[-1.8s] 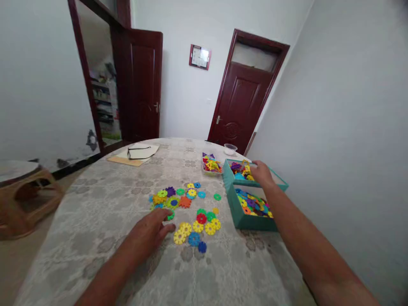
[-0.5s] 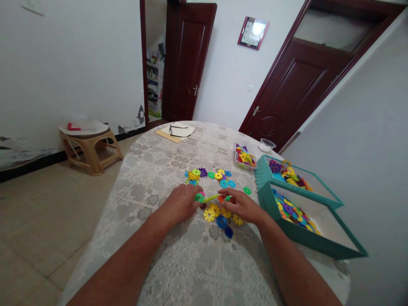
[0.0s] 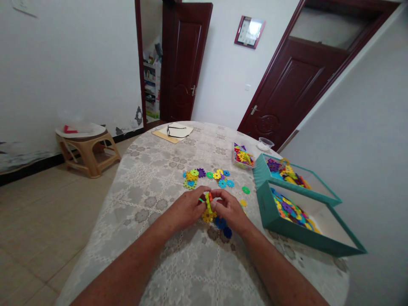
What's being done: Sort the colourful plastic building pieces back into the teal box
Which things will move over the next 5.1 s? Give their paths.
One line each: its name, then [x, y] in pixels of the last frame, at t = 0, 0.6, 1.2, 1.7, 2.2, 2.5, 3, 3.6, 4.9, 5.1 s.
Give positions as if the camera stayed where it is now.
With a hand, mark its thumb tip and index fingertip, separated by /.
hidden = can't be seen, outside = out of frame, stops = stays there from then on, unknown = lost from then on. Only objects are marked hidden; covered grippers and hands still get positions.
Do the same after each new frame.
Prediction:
orange plastic gear: [210, 197] [218, 197] [213, 199] [202, 192] [199, 191] [199, 191] [201, 190] [206, 193] hidden hidden
lime green plastic gear: hidden hidden hidden hidden [226, 192] [229, 189] [207, 196] [209, 195] [292, 171] [288, 174]
left hand: [204, 204]/[214, 194] [213, 205]/[213, 192] [209, 195]/[211, 198] [203, 197]/[203, 181] [200, 195]/[203, 179] [198, 195]/[201, 179] [205, 194]/[205, 183] [212, 199]/[209, 181] [189, 172]/[185, 170] [182, 168]/[179, 166]
right hand: [211, 203]/[208, 197] [217, 204]/[217, 192] [213, 208]/[212, 192] [223, 183]/[227, 175] [220, 193]/[222, 180] [233, 186]/[228, 189] [211, 207]/[209, 190] [213, 202]/[212, 189] [301, 169]/[298, 165] [295, 172]/[288, 168]

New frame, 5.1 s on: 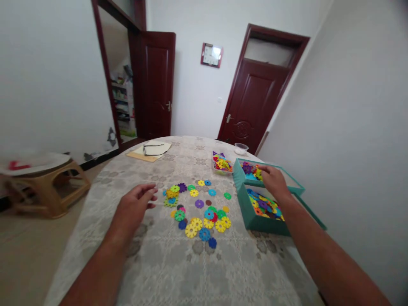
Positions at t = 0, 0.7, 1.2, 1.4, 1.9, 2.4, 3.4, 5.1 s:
purple plastic gear: [182, 187] [187, 194] [190, 200] [192, 202] [194, 203] [194, 202] [184, 206] [191, 204]
yellow plastic gear: [171, 194] [165, 198] [178, 206] [178, 215] [184, 212] [185, 208] [175, 204] [187, 206]
left hand: [156, 190]/[155, 187] [140, 189]/[140, 186] [155, 196]/[158, 194] [165, 208]/[169, 205] [177, 220]/[184, 206] [181, 212]/[182, 213] [179, 208]/[181, 204] [193, 209]/[189, 197]
right hand: [261, 172]/[256, 169] [163, 212]/[162, 194] [188, 209]/[185, 207] [198, 205]/[194, 204] [205, 203]/[201, 196] [197, 204]/[196, 205] [192, 201]/[189, 201] [192, 211]/[194, 209]

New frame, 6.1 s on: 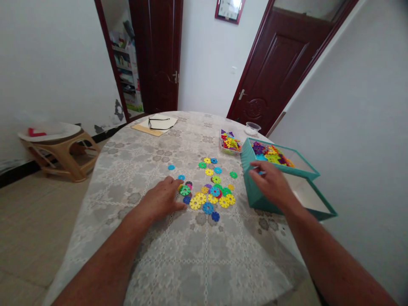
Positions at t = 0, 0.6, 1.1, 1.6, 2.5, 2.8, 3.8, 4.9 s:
bunch of yellow snowflake discs: [227, 200] [227, 200] [227, 200] [227, 200] [211, 192] [211, 189] hidden hidden
left hand: [184, 206]/[184, 185] [190, 203]/[188, 184] [187, 201]/[184, 184] [185, 200]/[184, 190] [188, 201]/[188, 192] [193, 201]/[191, 195] [167, 180]/[170, 171] [172, 165]/[167, 166]
right hand: [251, 173]/[249, 165] [201, 197]/[203, 183] [213, 177]/[218, 171] [221, 174]/[225, 168] [210, 200]/[207, 186] [212, 190]/[209, 190] [235, 173]/[233, 169] [213, 182]/[208, 179]

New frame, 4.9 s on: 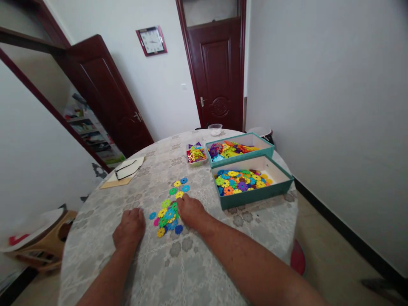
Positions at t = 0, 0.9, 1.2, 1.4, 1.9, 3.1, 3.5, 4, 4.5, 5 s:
small light blue disc: hidden [138, 212] [140, 213] [146, 215] hidden hidden hidden hidden hidden hidden
handful of colourful snowflake discs: hidden hidden hidden hidden [162, 219] [169, 213] [165, 218] [163, 219] [162, 227] [165, 220]
left hand: [141, 210]/[140, 212] [136, 214]/[138, 211] [139, 214]/[141, 211] [144, 216]/[149, 211] [166, 222]/[167, 208] [170, 218]/[169, 211] [167, 215]/[168, 213] [168, 213]/[167, 213] [172, 232]/[169, 217] [165, 222]/[165, 222]
right hand: [182, 206]/[179, 205] [221, 172]/[216, 164] [184, 208]/[180, 202] [184, 223]/[187, 214] [179, 221]/[176, 217] [184, 216]/[178, 217] [182, 214]/[179, 216] [170, 233]/[172, 215] [176, 220]/[175, 216] [182, 212]/[180, 214]

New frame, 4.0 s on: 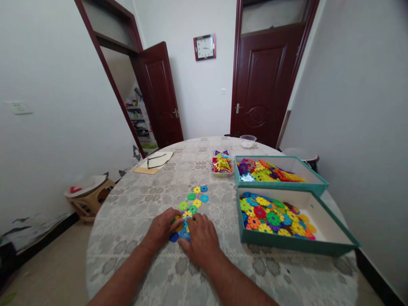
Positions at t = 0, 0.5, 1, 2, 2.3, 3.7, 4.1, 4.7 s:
handful of colourful snowflake discs: [177, 222] [175, 230] [178, 223] [178, 225] [171, 224] hidden hidden hidden
bunch of yellow and blue discs: hidden hidden hidden [199, 233] [199, 231] hidden [241, 198] hidden
small bunch of blue discs: hidden hidden hidden hidden hidden hidden [167, 237] [168, 228]
left hand: [183, 219]/[182, 217] [183, 240]/[183, 223] [178, 226]/[178, 226] [180, 227]/[176, 229] [176, 222]/[170, 225] [244, 180]/[245, 183] [179, 207]/[178, 201] [173, 227]/[175, 216]
right hand: [180, 240]/[186, 221] [189, 228]/[189, 224] [196, 222]/[194, 223] [202, 235]/[201, 234] [202, 239]/[200, 232] [200, 221]/[196, 208] [242, 201]/[238, 197] [201, 230]/[200, 216]

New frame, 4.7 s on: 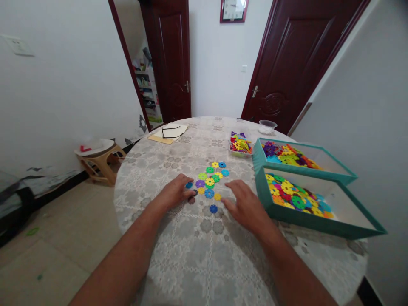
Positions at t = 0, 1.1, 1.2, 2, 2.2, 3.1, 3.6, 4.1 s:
dark blue snowflake disc: [214, 208] [220, 200] [220, 198] hidden hidden hidden hidden hidden
small bunch of blue discs: [192, 192] [188, 198] [187, 197] [184, 196] [183, 196] [184, 200] [185, 202] [196, 198]
left hand: [194, 193]/[195, 184] [191, 205]/[195, 196] [191, 205]/[195, 197] [183, 201]/[189, 197] [184, 202]/[190, 198] [195, 195]/[197, 192] [183, 206]/[187, 202] [195, 202]/[199, 198]
right hand: [227, 198]/[225, 186] [220, 204]/[218, 205] [220, 200]/[219, 202] [215, 200]/[210, 197] [210, 205]/[204, 196] [222, 195]/[219, 194] [249, 183]/[246, 177] [210, 196]/[210, 192]

